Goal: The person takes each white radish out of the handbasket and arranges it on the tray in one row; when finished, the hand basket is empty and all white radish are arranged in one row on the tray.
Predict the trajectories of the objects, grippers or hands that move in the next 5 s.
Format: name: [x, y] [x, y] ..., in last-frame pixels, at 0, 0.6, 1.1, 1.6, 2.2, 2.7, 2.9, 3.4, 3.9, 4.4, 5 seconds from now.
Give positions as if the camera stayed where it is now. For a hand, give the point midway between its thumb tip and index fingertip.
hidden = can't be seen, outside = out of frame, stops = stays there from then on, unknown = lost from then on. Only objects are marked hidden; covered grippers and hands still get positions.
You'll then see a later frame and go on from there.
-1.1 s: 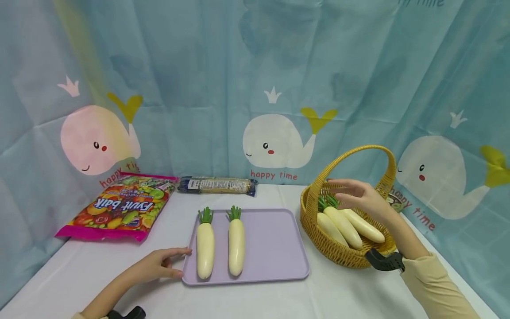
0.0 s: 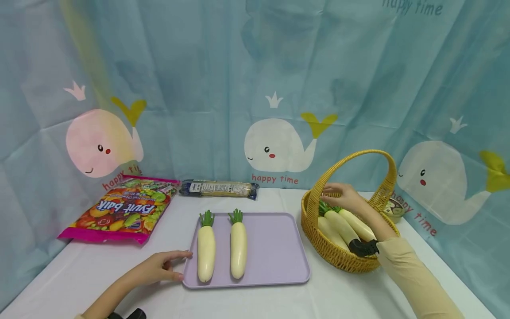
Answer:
white radish with green leaves: [331, 233] [331, 233] [331, 233] [331, 233] [332, 235] [332, 234] [332, 234] [333, 231] [338, 221] [344, 222] [349, 234]
right hand: [316, 196] [311, 215] [314, 225] [310, 225] [317, 232] [316, 230] [316, 229] [315, 220] [322, 204] [331, 204] [335, 212]

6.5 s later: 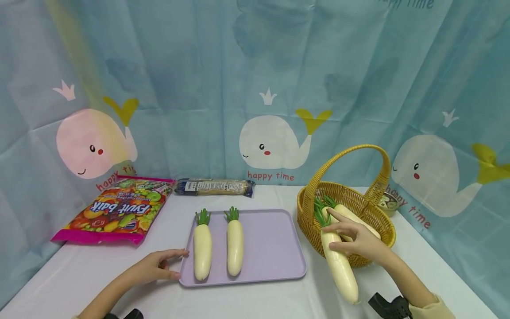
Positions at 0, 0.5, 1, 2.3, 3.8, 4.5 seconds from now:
white radish with green leaves: [338, 262] [340, 278] [320, 273] [257, 245] [245, 251] [243, 251]
right hand: [324, 240] [323, 252] [301, 250] [243, 226] [236, 238] [239, 236]

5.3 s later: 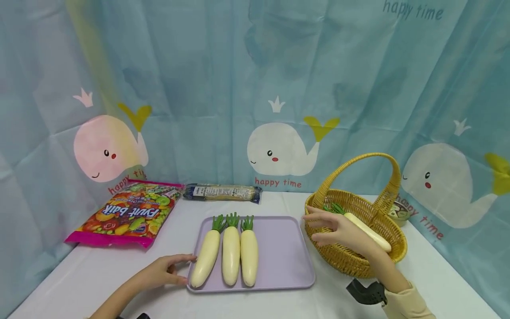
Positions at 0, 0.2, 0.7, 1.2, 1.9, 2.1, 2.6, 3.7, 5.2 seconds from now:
white radish with green leaves: [351, 233] [351, 233] [351, 233] [351, 233] [351, 233] [351, 233] [347, 234] [343, 233] [339, 221]
right hand: [303, 228] [319, 229] [344, 215] [343, 202] [325, 196] [322, 202] [321, 224] [325, 227] [327, 208]

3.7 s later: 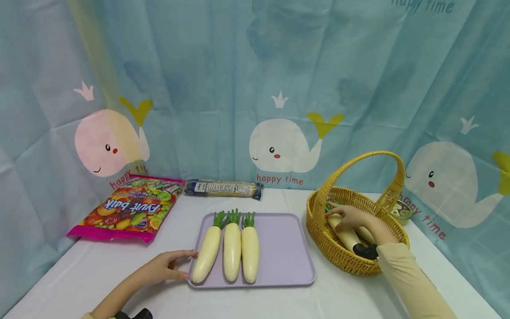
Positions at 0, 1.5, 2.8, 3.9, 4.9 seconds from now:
white radish with green leaves: [346, 232] [342, 220] [352, 229] [361, 261] [321, 264]
right hand: [327, 225] [329, 206] [337, 211] [344, 244] [300, 247]

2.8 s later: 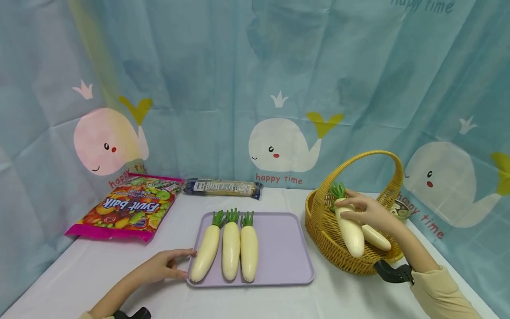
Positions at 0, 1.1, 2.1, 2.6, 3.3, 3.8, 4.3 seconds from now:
white radish with green leaves: [350, 228] [358, 260] [317, 262] [297, 248] [274, 249] [273, 252] [271, 254]
right hand: [336, 210] [342, 243] [299, 247] [279, 233] [258, 235] [257, 241] [257, 241]

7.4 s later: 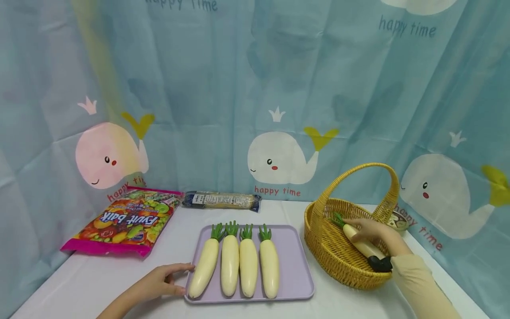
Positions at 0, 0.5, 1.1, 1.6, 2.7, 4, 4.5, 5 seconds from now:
white radish with green leaves: [363, 244] [355, 245] [347, 236] [348, 232] [347, 230] [360, 256] [366, 274] [352, 272]
right hand: [344, 232] [338, 236] [330, 222] [331, 214] [332, 212] [343, 235] [347, 253] [332, 253]

